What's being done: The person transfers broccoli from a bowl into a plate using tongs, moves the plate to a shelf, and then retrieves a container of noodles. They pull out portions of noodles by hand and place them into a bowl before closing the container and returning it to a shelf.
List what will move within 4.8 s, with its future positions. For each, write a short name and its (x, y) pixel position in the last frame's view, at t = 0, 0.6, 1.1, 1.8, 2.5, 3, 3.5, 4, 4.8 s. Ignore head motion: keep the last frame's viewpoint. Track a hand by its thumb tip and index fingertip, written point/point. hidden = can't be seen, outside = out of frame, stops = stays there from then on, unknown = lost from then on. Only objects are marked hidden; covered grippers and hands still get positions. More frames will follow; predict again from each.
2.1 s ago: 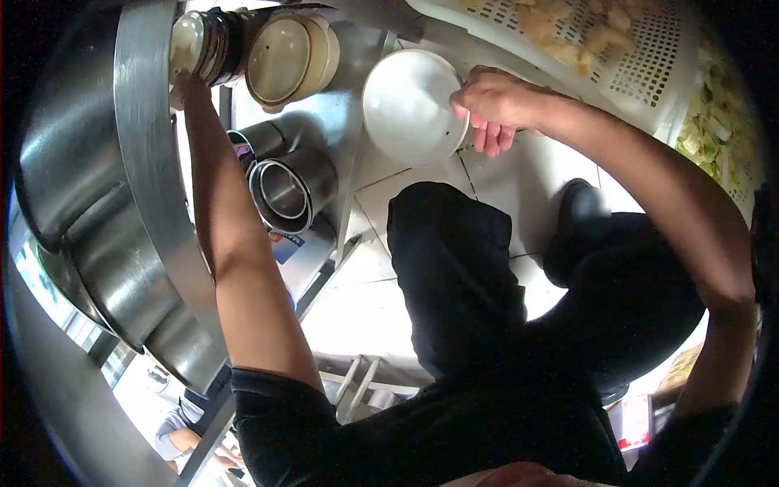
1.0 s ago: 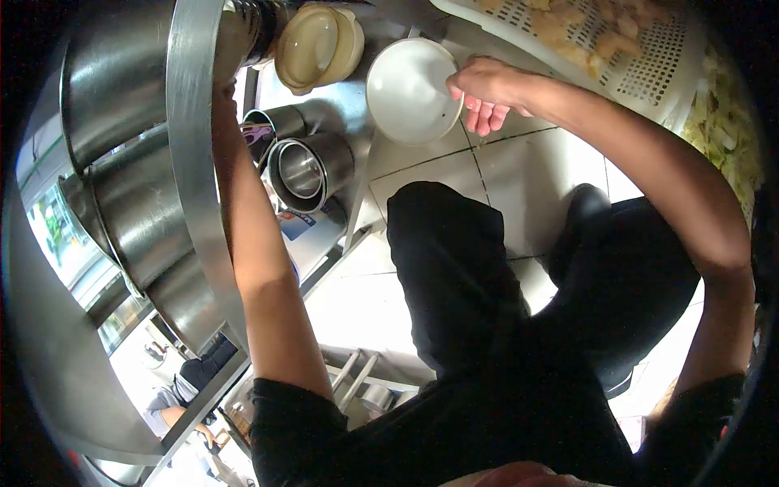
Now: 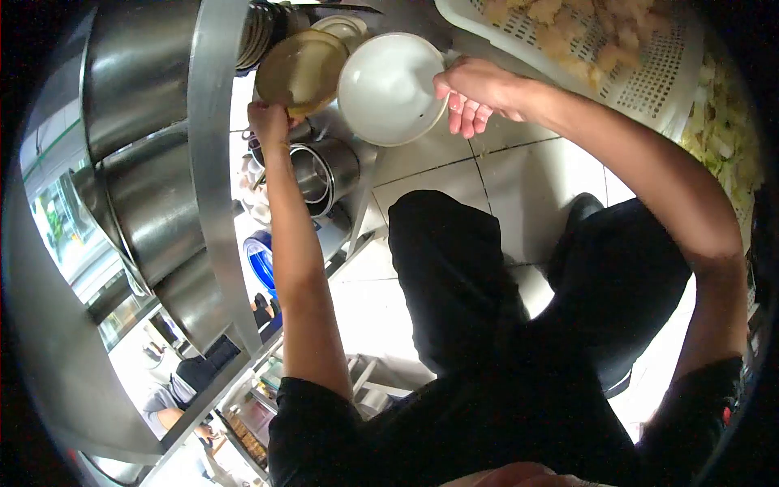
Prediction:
white ceramic lid: (392, 89) hidden hidden hidden hidden outside outside outside hidden
tan clay pot: (301, 73) (334, 361) hidden hidden hidden hidden hidden hidden hidden
left hand: (283, 94)/(281, 93) (317, 351)/(275, 281) unknown
right hand: (438, 86)/(456, 103) outside unknown

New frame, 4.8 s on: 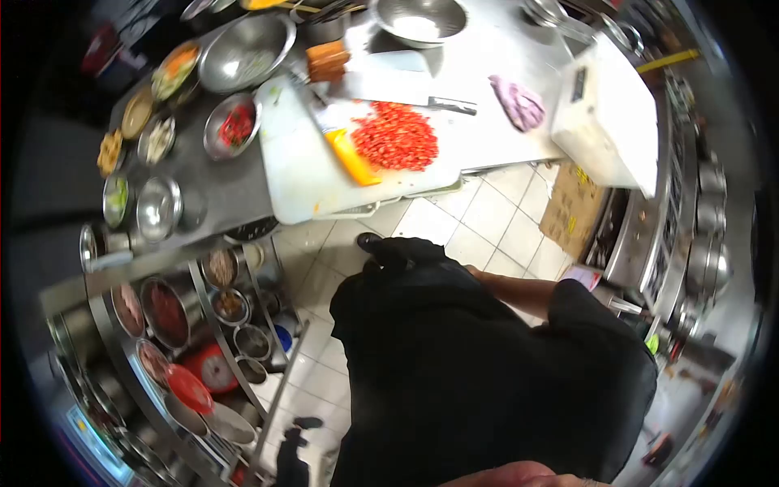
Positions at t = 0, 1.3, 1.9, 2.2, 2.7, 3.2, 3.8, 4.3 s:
clear plastic noodle bin: (599, 119) (599, 119) (606, 120) (579, 111) (608, 120) stops
translucent plastic bin lid: (627, 110) (627, 110) (624, 112) (590, 107) (614, 114) stops
round white plate: hidden hidden hidden hidden hidden hidden outside (556, 10)

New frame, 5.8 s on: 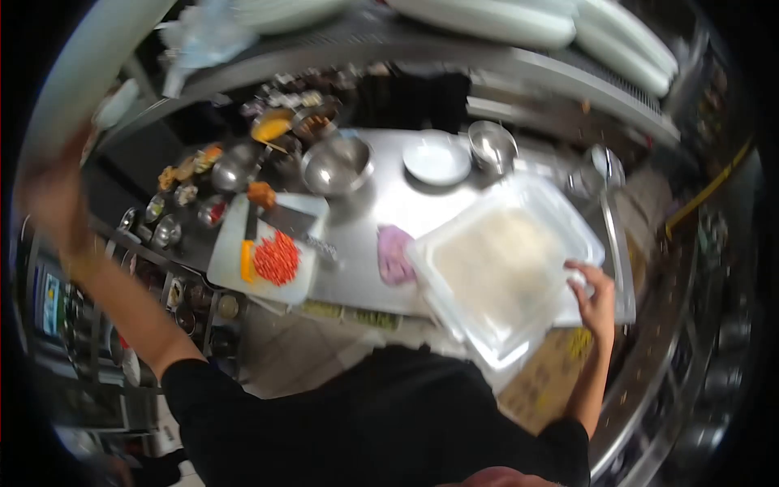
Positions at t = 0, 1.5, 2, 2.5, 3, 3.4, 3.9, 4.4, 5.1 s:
translucent plastic bin lid: (505, 268) (496, 243) (387, 338) (350, 459) (400, 447) (378, 427) (382, 399) (396, 417) (393, 400)
square white dish: (79, 73) (413, 212) stops
bunch of dried noodles: hidden hidden (496, 275) (496, 275) (497, 274) (509, 284) (498, 264) (502, 283) (505, 284)
left hand: (71, 140)/(76, 116) (477, 363)/(495, 343) (363, 473)/(352, 474) outside (400, 459)/(398, 464) (369, 436)/(363, 438) (380, 422)/(374, 423) (409, 425)/(402, 431) (405, 420)/(396, 425)
right hand: (572, 282)/(572, 264) (561, 203)/(571, 199) (627, 182)/(595, 168) (519, 269)/(495, 236) (531, 297)/(522, 284) (570, 270)/(556, 259) (516, 238)/(509, 220) (534, 292)/(523, 287) (536, 265)/(527, 254)

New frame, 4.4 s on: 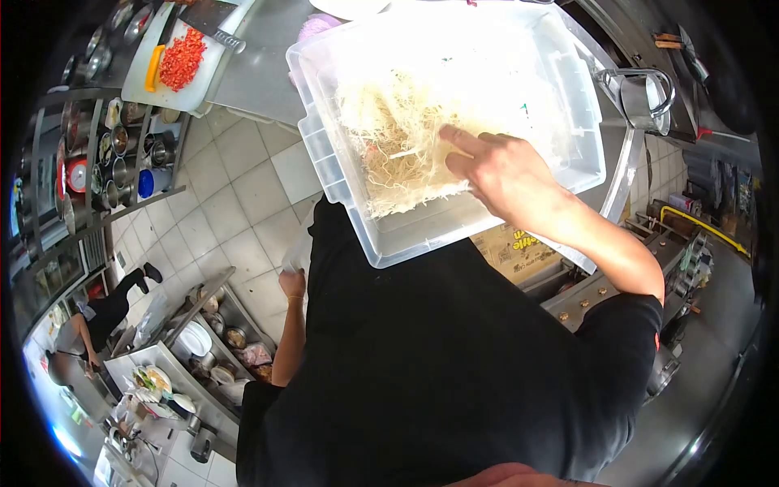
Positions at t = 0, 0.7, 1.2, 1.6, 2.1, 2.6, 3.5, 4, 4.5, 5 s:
translucent plastic bin lid: (299, 247) (299, 227) (301, 238) (299, 235) (303, 237) (303, 228) (306, 240) (303, 252) (292, 238) (284, 232)
bunch of dried noodles: (438, 134) (443, 136) (436, 108) (446, 104) (421, 100) (487, 23) (465, 77) (517, 68) (646, 45) (677, 96)
left hand: (301, 266)/(294, 270) (297, 258)/(289, 262) (300, 265)/(293, 267) (302, 264)/(295, 267) (305, 265)/(299, 266) (301, 260)/(295, 261) (309, 268)/(302, 270) (305, 267)/(298, 268) (294, 253)/(288, 255) (277, 251)/(270, 252)
right hand: (480, 174)/(465, 157) (504, 134)/(494, 109) (442, 108)/(422, 96) (396, 114)/(390, 98) (408, 96)/(407, 85) (566, 6)/outside (473, 33)/(467, 3) (545, 45)/(553, 30) unknown

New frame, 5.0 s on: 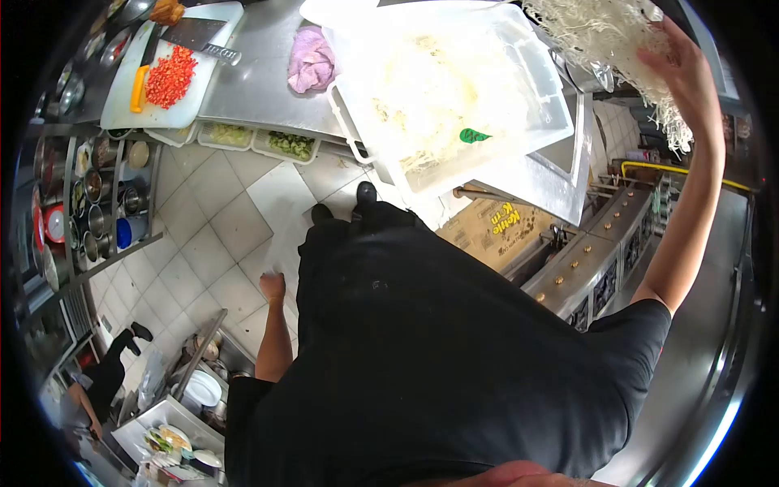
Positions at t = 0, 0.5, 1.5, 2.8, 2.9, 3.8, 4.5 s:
translucent plastic bin lid: (285, 250) (272, 263) (321, 298) (189, 290) (174, 283) hidden hidden
bunch of dried noodles: (615, 49) (494, 99) (440, 70) (115, 58) (86, 51) hidden hidden
left hand: (280, 269)/(273, 273) (261, 275)/(254, 275) (315, 307)/(312, 311) (185, 306)/(184, 308) (174, 303)/(172, 306) (117, 279)/(116, 284) (108, 266)/(108, 270)
right hand: (635, 46)/(634, 15) (510, 103)/(489, 70) (498, 64)/(499, 43) unknown

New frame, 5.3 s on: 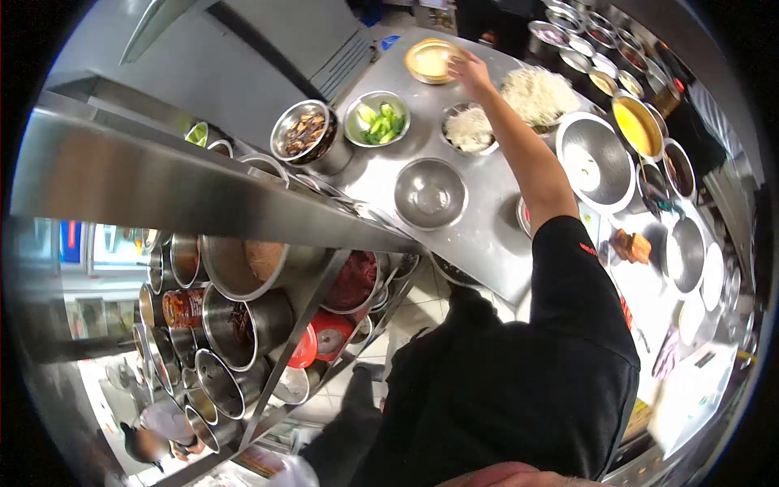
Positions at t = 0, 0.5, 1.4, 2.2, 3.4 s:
clear plastic noodle bin: (694, 396) (694, 396) (694, 396) (694, 396) (671, 408)
translucent plastic bin lid: hidden (435, 358) (669, 454) (706, 419) (677, 433)
left hand: (399, 393)/(391, 392) (411, 382)/(406, 375) (640, 475)/(659, 454) (681, 449)/(693, 443) (677, 421)/(676, 403)
right hand: (459, 60)/(459, 49) (571, 409)/(571, 398) (665, 466)/(669, 447) outside (674, 452)/(680, 442)

